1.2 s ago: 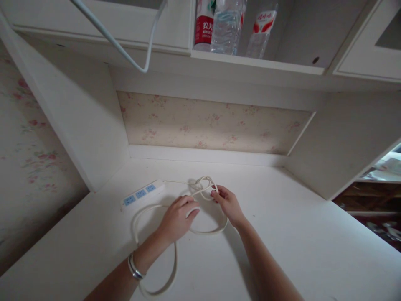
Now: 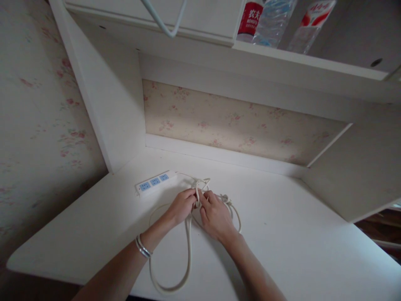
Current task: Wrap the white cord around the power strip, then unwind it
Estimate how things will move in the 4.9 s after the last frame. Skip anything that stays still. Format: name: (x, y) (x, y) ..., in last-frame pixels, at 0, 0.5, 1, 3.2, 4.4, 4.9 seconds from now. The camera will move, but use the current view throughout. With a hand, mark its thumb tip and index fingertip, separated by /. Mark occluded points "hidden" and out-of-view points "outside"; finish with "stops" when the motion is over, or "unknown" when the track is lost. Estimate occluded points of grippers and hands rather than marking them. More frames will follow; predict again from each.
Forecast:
white power strip with cord: (155, 182) (155, 182) (163, 181) (161, 181) (163, 180) (165, 180)
left hand: (196, 196)/(201, 201) (196, 194)/(196, 202) (190, 193)/(190, 199) (178, 179)/(179, 184) (181, 182)/(184, 186) (182, 182)/(184, 186)
right hand: (203, 206)/(197, 189) (204, 197)/(205, 196) (237, 165)/(234, 164) unknown

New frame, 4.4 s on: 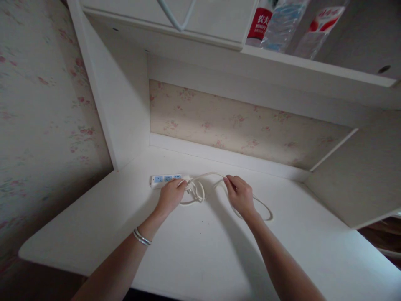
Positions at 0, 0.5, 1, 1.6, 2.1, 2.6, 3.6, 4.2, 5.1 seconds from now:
left hand: (185, 182)/(187, 186) (186, 181)/(187, 186) (179, 183)/(183, 182) (182, 197)/(196, 194) (190, 197)/(190, 192) (196, 199)/(204, 197) (208, 227)/(210, 225) (208, 219)/(213, 219) (203, 208)/(206, 203)
right hand: (225, 182)/(222, 182) (279, 174)/(276, 179) (285, 186)/(281, 191) (263, 184)/(262, 186) (258, 188)/(256, 185) (226, 194)/(230, 182) (228, 179)/(228, 177) (283, 196)/(281, 203) (264, 209)/(266, 209)

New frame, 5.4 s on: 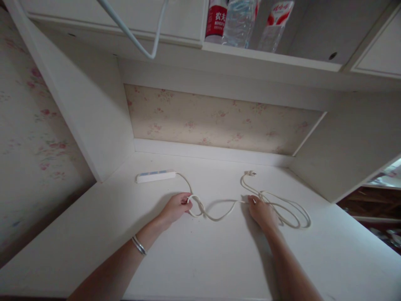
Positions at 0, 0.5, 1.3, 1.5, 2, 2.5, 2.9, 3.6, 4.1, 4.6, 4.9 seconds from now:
white power strip with cord: (155, 176) (155, 175) (153, 172) (154, 171) (157, 172) (160, 176) (159, 178) (159, 179) (169, 180) stops
left hand: (193, 203)/(194, 196) (195, 202)/(195, 193) (196, 201)/(192, 206) (192, 200)/(187, 206) (182, 195)/(182, 193) (176, 194)/(174, 192) (179, 203)/(189, 200) (189, 203)/(189, 207) (176, 188)/(175, 193) (174, 187)/(174, 187) (174, 188)/(175, 187)
right hand: (250, 197)/(251, 199) (246, 189)/(239, 180) (201, 204)/(198, 207) (201, 206)/(197, 207) (206, 202)/(203, 201) (209, 210)/(203, 211) (211, 217)/(201, 221) (203, 217)/(196, 213) (214, 199)/(211, 205) (207, 198)/(202, 199) (186, 206)/(190, 205)

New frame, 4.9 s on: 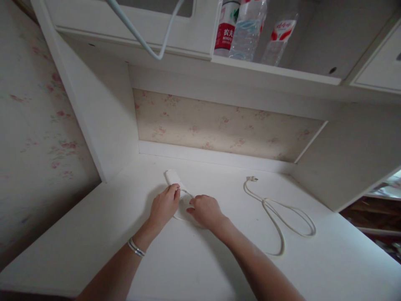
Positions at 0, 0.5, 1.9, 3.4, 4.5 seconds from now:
white power strip with cord: (175, 181) (187, 190) (155, 175) (157, 173) (141, 165)
left hand: (178, 190)/(179, 189) (169, 184)/(171, 184) (182, 233)/(184, 241) (149, 178)/(144, 165) (145, 171)/(134, 172)
right hand: (190, 209)/(193, 208) (208, 183)/(206, 190) (183, 157)/(181, 162) (183, 157)/(181, 161) (234, 179)/(237, 181)

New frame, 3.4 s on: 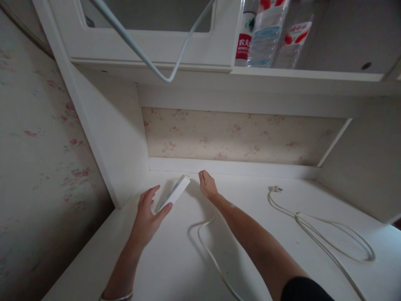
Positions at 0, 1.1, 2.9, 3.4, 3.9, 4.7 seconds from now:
white power strip with cord: (174, 194) (157, 187) (159, 192) (152, 191) (155, 186) (180, 193)
left hand: (169, 204)/(162, 189) (160, 193)/(148, 194) outside/(271, 296) (222, 217)/(223, 219) (155, 188)/(143, 186) (185, 207)/(177, 189)
right hand: (200, 174)/(198, 178) (260, 194)/(263, 196) unknown

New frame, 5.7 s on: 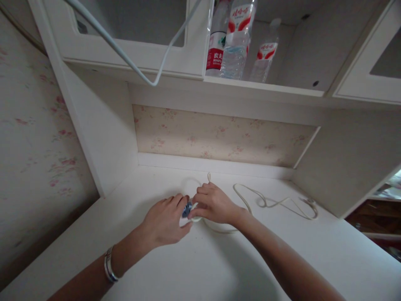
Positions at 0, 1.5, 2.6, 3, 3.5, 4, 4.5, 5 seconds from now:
white power strip with cord: (187, 210) (190, 199) (195, 198) (198, 204) (218, 248) (198, 197) (219, 242) (213, 229)
left hand: (191, 221)/(190, 205) (182, 206)/(189, 188) (186, 208)/(189, 196) (190, 211)/(193, 203) (209, 263)/(214, 241) (190, 205)/(193, 195) (209, 251)/(213, 236) (205, 239)/(208, 221)
right hand: (190, 219)/(194, 207) (200, 226)/(207, 229) (203, 213)/(204, 220) (201, 227)/(211, 229) (213, 189)/(218, 201) (208, 223)/(213, 230) (212, 191)/(218, 206) unknown

